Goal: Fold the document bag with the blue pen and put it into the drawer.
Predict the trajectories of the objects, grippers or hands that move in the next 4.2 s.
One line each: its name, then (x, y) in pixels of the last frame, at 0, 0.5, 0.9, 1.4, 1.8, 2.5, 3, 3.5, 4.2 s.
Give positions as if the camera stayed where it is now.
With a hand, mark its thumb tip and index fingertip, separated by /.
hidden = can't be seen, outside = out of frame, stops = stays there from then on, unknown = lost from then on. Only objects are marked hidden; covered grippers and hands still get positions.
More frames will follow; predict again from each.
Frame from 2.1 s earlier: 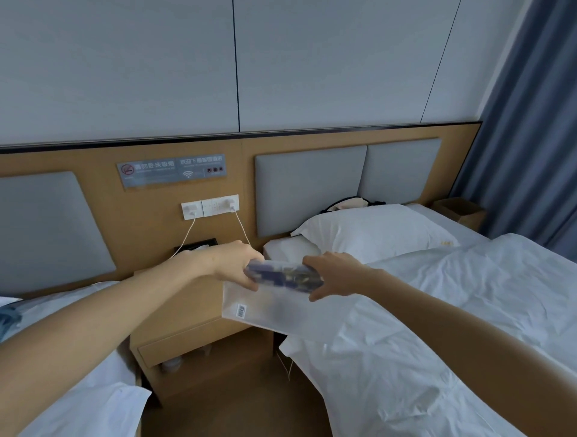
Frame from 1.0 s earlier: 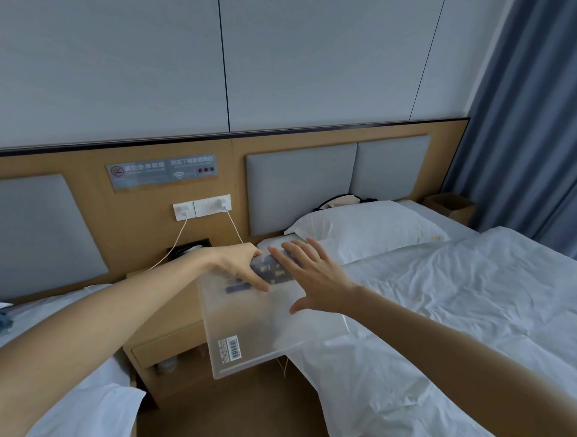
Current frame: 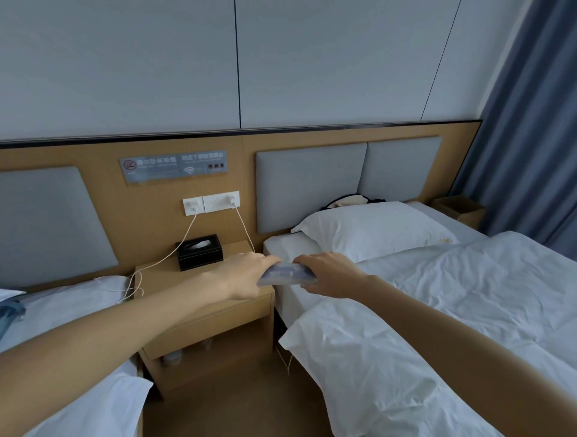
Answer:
translucent document bag with blue pens: (285, 274) (277, 291) (271, 294) (257, 282) (262, 266) (267, 248) (258, 243) (271, 248) (271, 239)
left hand: (262, 282)/(280, 263) (255, 297)/(256, 284) (249, 302)/(235, 292) (238, 294)/(220, 284) (226, 256)/(231, 244) (231, 222)/(228, 224) (217, 222)/(216, 220) (237, 227)/(226, 219) (240, 214)/(225, 213)
right hand: (299, 277)/(295, 263) (303, 300)/(320, 284) (298, 308)/(284, 260) (296, 274)/(305, 233) (302, 251)/(313, 236) (316, 234)/(321, 219) (344, 204)/(318, 211) (317, 212)/(310, 215) (307, 244)/(311, 212)

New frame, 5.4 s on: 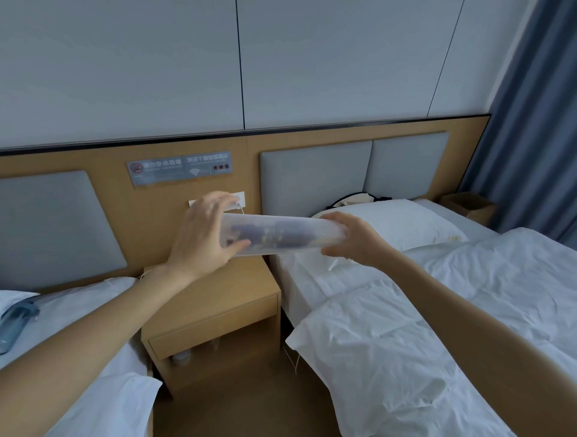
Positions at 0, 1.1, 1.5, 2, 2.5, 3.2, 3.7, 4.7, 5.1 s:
translucent document bag with blue pens: (278, 234) (290, 255) (285, 270) (324, 277) (413, 346) hidden hidden hidden hidden
left hand: (249, 242)/(237, 200) (286, 288)/(285, 260) (291, 292)/(295, 284) (321, 286)/(330, 292) (401, 361)/(404, 373) unknown
right hand: (323, 250)/(318, 220) (325, 233)/(329, 238) (309, 225)/(308, 227) (329, 244)/(324, 247) (422, 307)/(414, 306) unknown

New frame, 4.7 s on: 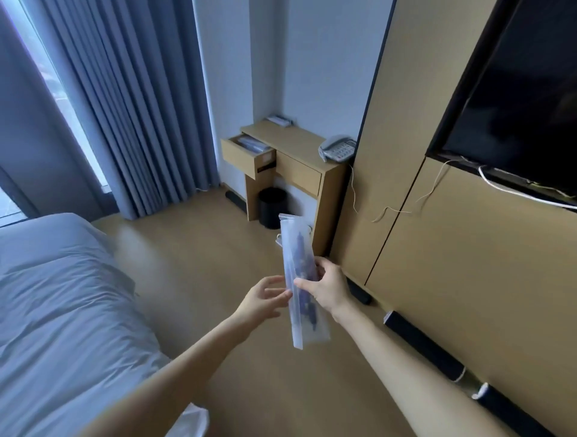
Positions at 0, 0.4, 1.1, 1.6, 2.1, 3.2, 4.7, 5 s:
translucent document bag with blue pens: (302, 279) (281, 226) (247, 142) (239, 118) (239, 124) (244, 143) (246, 149) (246, 151)
left hand: (294, 290)/(289, 282) (270, 209)/(269, 206) (241, 131)/(240, 131) (231, 104)/(226, 110) (224, 119)/(225, 111) (229, 146)/(237, 137) (234, 148)/(240, 146) (237, 146)/(241, 147)
right hand: (294, 279)/(300, 263) (274, 227)/(278, 215) (251, 158)/(253, 148) (250, 130)/(249, 125) (247, 132)/(249, 128) (253, 153)/(252, 142) (255, 153)/(256, 153) (254, 156)/(256, 154)

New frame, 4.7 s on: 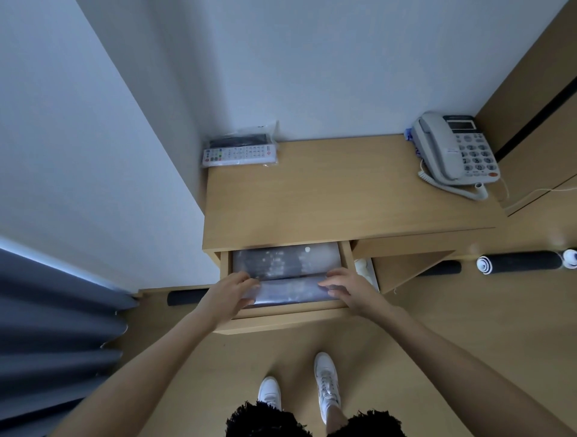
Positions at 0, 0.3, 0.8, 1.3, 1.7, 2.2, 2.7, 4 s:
left hand: (250, 308)/(256, 292) (246, 295)/(255, 288) (244, 312)/(248, 298) (253, 304)/(250, 298) (252, 293)/(251, 290) (257, 302)/(254, 299) (255, 299)/(255, 299) (268, 320)/(263, 291)
right hand: (332, 287)/(320, 280) (328, 290)/(319, 280) (332, 285)/(327, 286) (333, 288)/(332, 294) (331, 291)/(329, 287) (339, 292)/(337, 299) (343, 295)/(339, 297) (318, 309)/(317, 272)

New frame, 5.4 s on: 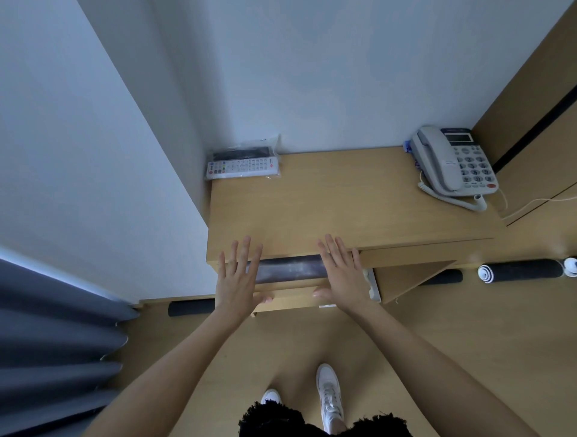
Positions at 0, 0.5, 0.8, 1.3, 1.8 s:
wooden desk drawer: (291, 280) (290, 270) (289, 268) (290, 265) (290, 263)
left hand: (271, 301)/(255, 244) (262, 294)/(246, 265) (263, 285)/(248, 261) (260, 276)/(250, 250) (248, 279)/(252, 253)
right hand: (311, 289)/(321, 237) (310, 269)/(318, 230) (312, 280)/(321, 248) (323, 269)/(321, 241) (328, 267)/(322, 245)

